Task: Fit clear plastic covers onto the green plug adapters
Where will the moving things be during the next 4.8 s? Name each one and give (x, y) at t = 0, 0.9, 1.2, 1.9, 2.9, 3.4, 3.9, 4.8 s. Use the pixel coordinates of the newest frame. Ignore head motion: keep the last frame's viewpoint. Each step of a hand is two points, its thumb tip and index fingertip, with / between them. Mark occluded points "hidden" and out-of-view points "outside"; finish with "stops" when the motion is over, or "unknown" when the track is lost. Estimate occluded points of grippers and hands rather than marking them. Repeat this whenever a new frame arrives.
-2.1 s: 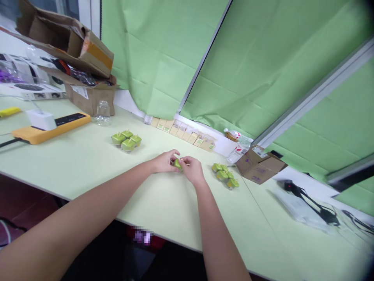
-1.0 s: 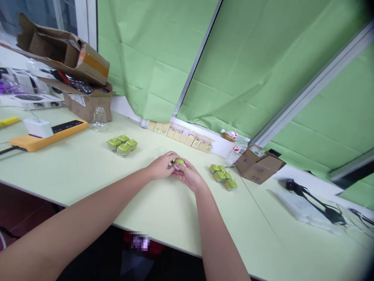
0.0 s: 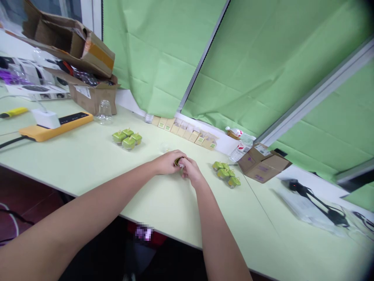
green plug adapter: (178, 162) (176, 154) (179, 154) (182, 152) (190, 153) stops
left hand: (179, 167)/(189, 161) (179, 156)/(182, 155) (180, 155)/(183, 145) (181, 153)/(180, 153) (178, 147)/(178, 148) (178, 148)/(179, 146) (180, 150)/(181, 152) (182, 151)/(180, 154)
right hand: (180, 162)/(179, 163) (187, 156)/(188, 159) (183, 152)/(180, 153) (185, 151)/(184, 155) (191, 150)/(191, 150) stops

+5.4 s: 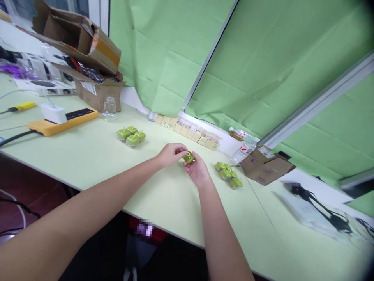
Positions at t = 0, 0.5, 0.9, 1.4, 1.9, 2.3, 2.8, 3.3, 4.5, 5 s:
green plug adapter: (189, 158) (188, 159) (187, 160) (188, 159) (187, 155) (188, 156) (190, 154) (188, 154) (185, 146) (184, 146)
left hand: (187, 151)/(188, 152) (184, 157)/(186, 160) (184, 158)/(184, 163) (185, 158)/(186, 163) (184, 155)/(187, 159) (184, 158)/(187, 161) (183, 151)/(186, 152) (186, 153)/(186, 151) (184, 147)/(183, 147) (182, 148)/(180, 149)
right hand: (191, 151)/(189, 153) (188, 151)/(186, 154) (188, 151)/(185, 154) (189, 151)/(185, 154) (185, 155)/(186, 150) (186, 156)/(186, 153) (190, 152)/(189, 152) (187, 152)/(188, 152) (193, 157)/(194, 154) (122, 266)/(125, 270)

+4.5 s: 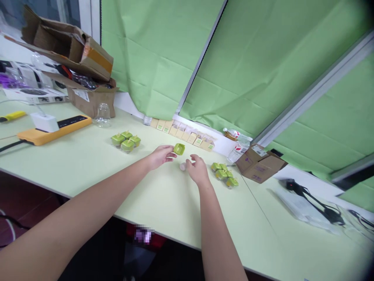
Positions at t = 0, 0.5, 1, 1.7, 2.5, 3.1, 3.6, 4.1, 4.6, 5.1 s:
white round insert: (183, 166) (183, 166) (183, 166) (183, 166) (182, 159) (183, 156) (182, 156) (200, 154) (183, 154) (182, 157)
right hand: (189, 159)/(189, 156) (117, 274)/(121, 278) unknown

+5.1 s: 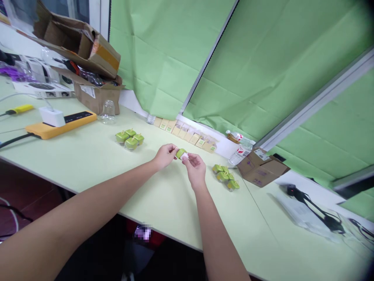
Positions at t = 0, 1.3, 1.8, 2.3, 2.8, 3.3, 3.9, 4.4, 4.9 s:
right hand: (184, 157)/(187, 155) (185, 156)/(187, 155) (187, 154)/(189, 152) (190, 155)/(188, 154) stops

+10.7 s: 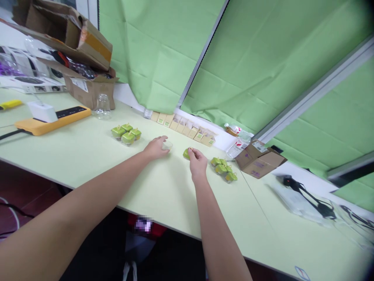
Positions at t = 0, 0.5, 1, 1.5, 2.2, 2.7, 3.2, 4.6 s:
green plug adapter: (188, 154) (180, 155) (179, 158) (219, 174) (223, 175) (226, 176) stops
clear plastic cover: (168, 146) (177, 159) (178, 161) (219, 178) (222, 179) (225, 180) stops
green plug adapter: (136, 133) (136, 133) (136, 133) (136, 133) (136, 133) (157, 146) (180, 160) (181, 159)
clear plastic cover: hidden hidden hidden hidden hidden hidden (179, 165) (161, 148)
left hand: (169, 151)/(169, 139) (179, 166)/(183, 154) (180, 166)/(183, 153) (179, 160)/(180, 151) (167, 140)/(171, 135) (149, 137)/(154, 133) (180, 161)/(187, 148) (185, 166)/(192, 159)
right hand: (189, 149)/(189, 149) (184, 152)/(181, 151) (181, 155)/(179, 156) (223, 172)/(224, 173) (215, 158)/(215, 159) (195, 159)/(192, 161) (183, 160)/(182, 159) (185, 159)/(182, 159)

